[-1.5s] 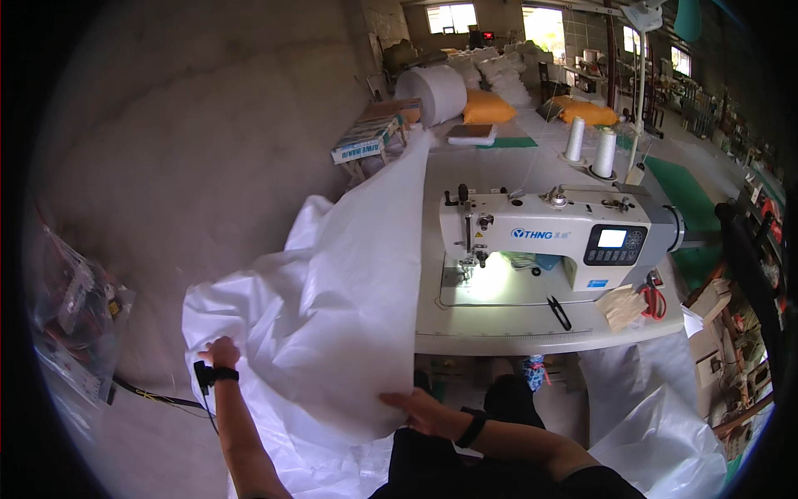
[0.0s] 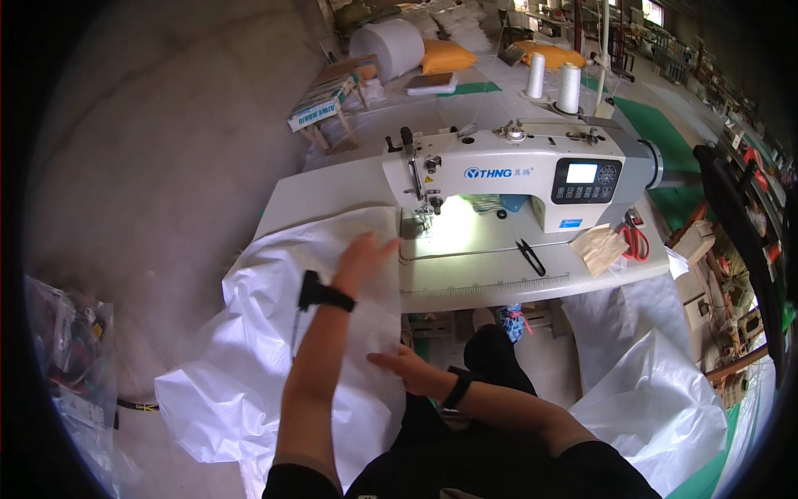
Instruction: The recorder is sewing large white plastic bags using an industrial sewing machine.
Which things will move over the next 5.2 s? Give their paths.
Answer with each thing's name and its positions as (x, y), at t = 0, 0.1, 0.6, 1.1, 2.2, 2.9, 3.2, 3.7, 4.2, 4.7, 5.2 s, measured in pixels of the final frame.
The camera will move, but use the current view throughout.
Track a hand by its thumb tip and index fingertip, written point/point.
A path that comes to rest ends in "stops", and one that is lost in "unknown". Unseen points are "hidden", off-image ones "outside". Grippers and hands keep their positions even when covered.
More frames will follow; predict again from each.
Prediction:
large white plastic bag: (281, 343) (278, 346) (254, 376) (273, 374) (368, 287) (361, 308) (367, 316) (352, 333) (278, 360) (243, 391) (166, 468)
large white plastic bag: (651, 412) (651, 412) (651, 412) (651, 412) (651, 412) (720, 419) (717, 443) (730, 429) (684, 106) (122, 166) (248, 243)
left hand: (388, 247)/(373, 246) (399, 250)/(383, 247) (302, 247)/(304, 247) (348, 245)/(348, 229) (380, 225)/(370, 213) (373, 235)/(361, 225) (369, 238)/(361, 227) (378, 250)/(362, 239) (343, 280)/(340, 271) (189, 443)/(186, 423) (168, 402)/(169, 383)
right hand: (375, 352)/(364, 354) (364, 358)/(357, 357) (369, 369)/(378, 339) (392, 402)/(382, 400) (622, 454)/(601, 466) (678, 383)/(680, 377) (696, 468)/(694, 455) (718, 402)/(718, 398) (527, 157)/(447, 94) unknown

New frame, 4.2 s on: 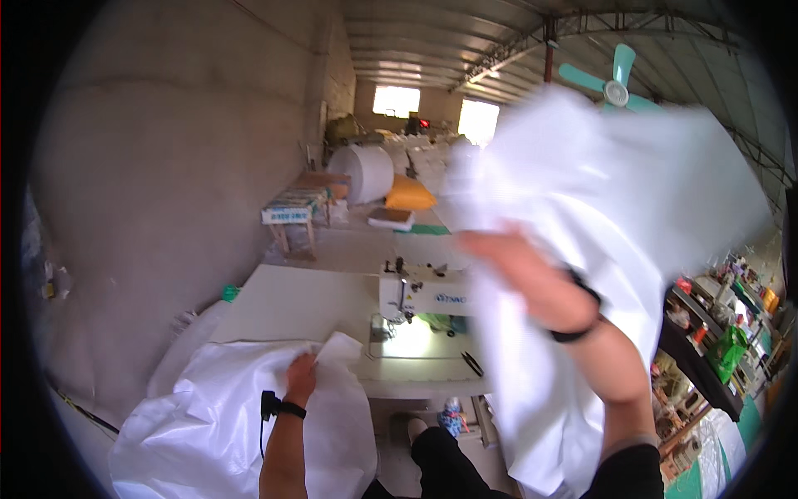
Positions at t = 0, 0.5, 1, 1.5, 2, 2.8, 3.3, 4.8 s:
large white plastic bag: (237, 418) (200, 434) hidden (275, 410) (269, 384) (302, 398) (310, 407) (311, 406)
large white plastic bag: (586, 249) (113, 168) (227, 306) (211, 386) (251, 390) (282, 403) (288, 414) (292, 412)
left hand: (315, 364)/(312, 356) (125, 459)/(126, 439) (125, 408)/(128, 392) (305, 328)/(302, 314) (347, 351)/(342, 334) (359, 326)/(355, 322) (370, 339)/(367, 336) (391, 322)/(384, 320)
right hand: (499, 276)/(475, 250) (105, 91)/(98, 103) (313, 255)/(311, 257) (343, 360)/(341, 359) (329, 441)/(324, 442) (356, 433)/(349, 438) (377, 458)/(372, 470) (387, 336)/(388, 347)

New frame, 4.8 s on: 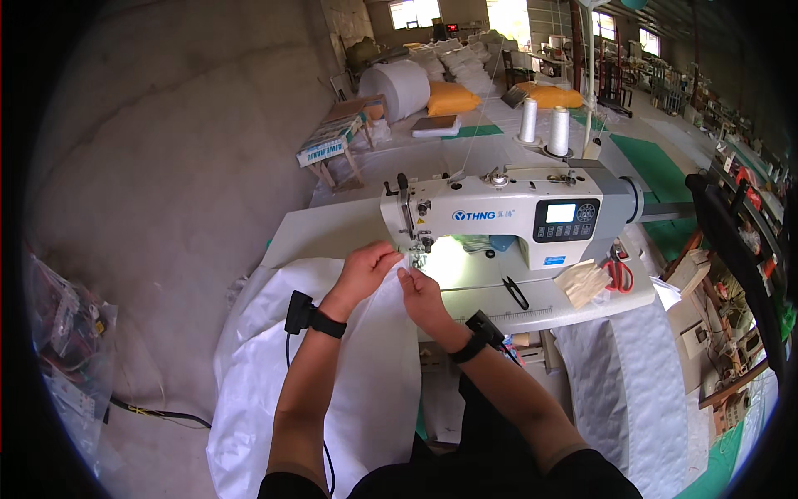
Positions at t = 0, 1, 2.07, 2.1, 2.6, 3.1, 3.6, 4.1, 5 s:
large white plastic bag: (305, 374) (314, 379) (313, 371) (312, 372) (309, 367) (315, 359) (311, 367) stops
left hand: (398, 258)/(392, 256) (416, 268)/(412, 270) (430, 272)/(418, 272) (427, 272)/(416, 271) (419, 286)/(421, 274) (417, 281)/(417, 271) (413, 279)/(414, 276) (429, 293)/(424, 278) (429, 298)/(425, 283)
right hand: (399, 274)/(404, 286) (415, 369)/(407, 366) (427, 301)/(430, 290) (427, 302)/(429, 291) (418, 300)/(418, 302) (414, 299)/(414, 302) (417, 312)/(423, 294) (441, 265)/(439, 268) (441, 239)/(435, 252)

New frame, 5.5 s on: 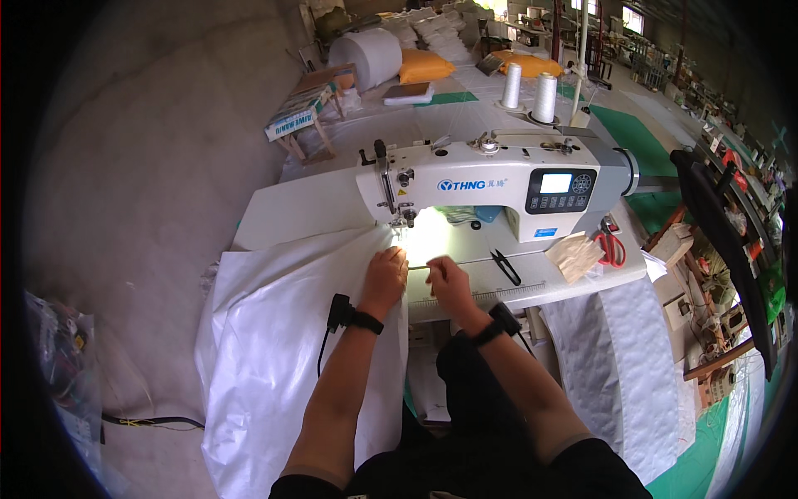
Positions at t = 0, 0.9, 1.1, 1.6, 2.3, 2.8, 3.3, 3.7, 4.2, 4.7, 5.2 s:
large white plastic bag: (299, 349) (317, 308) (321, 303) (316, 345) (313, 338) (319, 336) (319, 329) (319, 350) (311, 380) (295, 352) (293, 369)
large white plastic bag: (287, 356) (305, 313) (309, 306) (304, 347) (301, 344) (308, 341) (307, 332) (306, 357) (299, 393) (284, 365) (284, 381)
left hand: (407, 265)/(406, 254) (303, 260)/(297, 244) (305, 238)/(303, 223) (367, 422)/(369, 417) (353, 420)/(348, 398) (378, 469)/(376, 471) (381, 450)/(370, 454) (382, 461)/(378, 467) (396, 435)/(379, 422) (276, 314)/(266, 300) (292, 321)/(290, 311)
right hand: (433, 271)/(429, 269) (400, 404)/(396, 404) (389, 417)/(384, 412) (378, 451)/(371, 451) (450, 443)/(433, 430) (557, 470)/(544, 477) (542, 433)/(524, 437) (542, 431)/(530, 440) (476, 392)/(474, 385) (362, 424)/(343, 422) (356, 443)/(342, 428)

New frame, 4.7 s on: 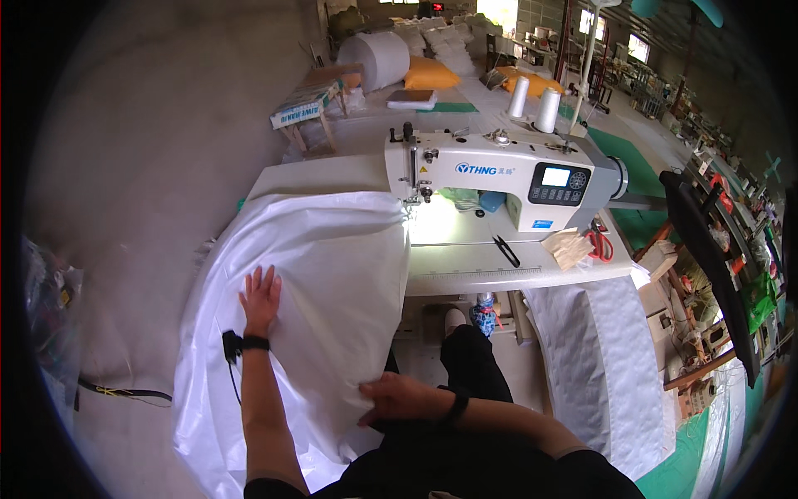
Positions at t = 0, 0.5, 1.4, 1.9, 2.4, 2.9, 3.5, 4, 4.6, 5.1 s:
large white plastic bag: (299, 318) (298, 332) (280, 361) (311, 342) (308, 345) (311, 349) (303, 349) (292, 355) (295, 344) (299, 326)
large white plastic bag: (287, 331) (288, 344) (271, 375) (300, 355) (296, 358) (300, 363) (291, 363) (280, 370) (284, 358) (288, 339)
left hand: (279, 283)/(270, 269) (303, 283)/(301, 275) (380, 408)/(382, 399) (406, 398)/(398, 390) (358, 389)/(358, 387) (359, 394)/(357, 392) (409, 383)/(403, 381) (395, 393)/(388, 386) (404, 408)/(403, 406) (397, 380)/(393, 381)
right hand: (367, 389)/(346, 388) (359, 411)/(342, 397) (394, 441)/(379, 431) (418, 375)/(405, 370) (417, 385)/(410, 383) (374, 397)/(367, 404) (429, 397)/(431, 390) (398, 417)/(400, 414) (413, 307)/(415, 295) (412, 288)/(420, 265)

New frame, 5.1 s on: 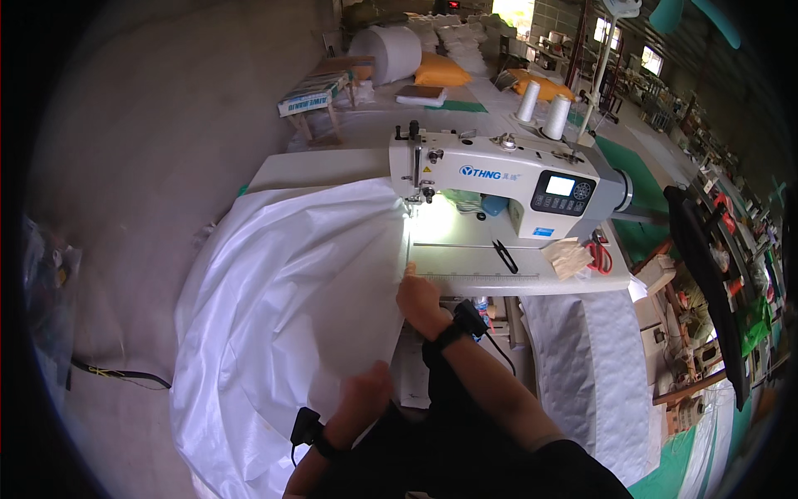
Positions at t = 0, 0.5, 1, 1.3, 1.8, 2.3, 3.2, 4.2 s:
large white plastic bag: (293, 318) (298, 292) (303, 279) (302, 274) (293, 275) (300, 255) (292, 256) (300, 273)
large white plastic bag: (281, 331) (286, 304) (290, 290) (289, 284) (284, 288) (289, 267) (282, 265) (288, 285)
left hand: (387, 379)/(383, 379) (398, 333)/(396, 331) (392, 301)/(391, 300) (347, 282)/(341, 269) (325, 247)/(321, 233) (284, 259)/(280, 250) (270, 224)/(269, 217) (304, 236)/(305, 226)
right hand: (408, 286)/(418, 264) (406, 293)/(417, 265) (406, 274)/(414, 253) (406, 254)/(412, 235) (413, 283)/(413, 281) (349, 315)/(344, 300) (334, 349)/(325, 335) (400, 392)/(397, 402)

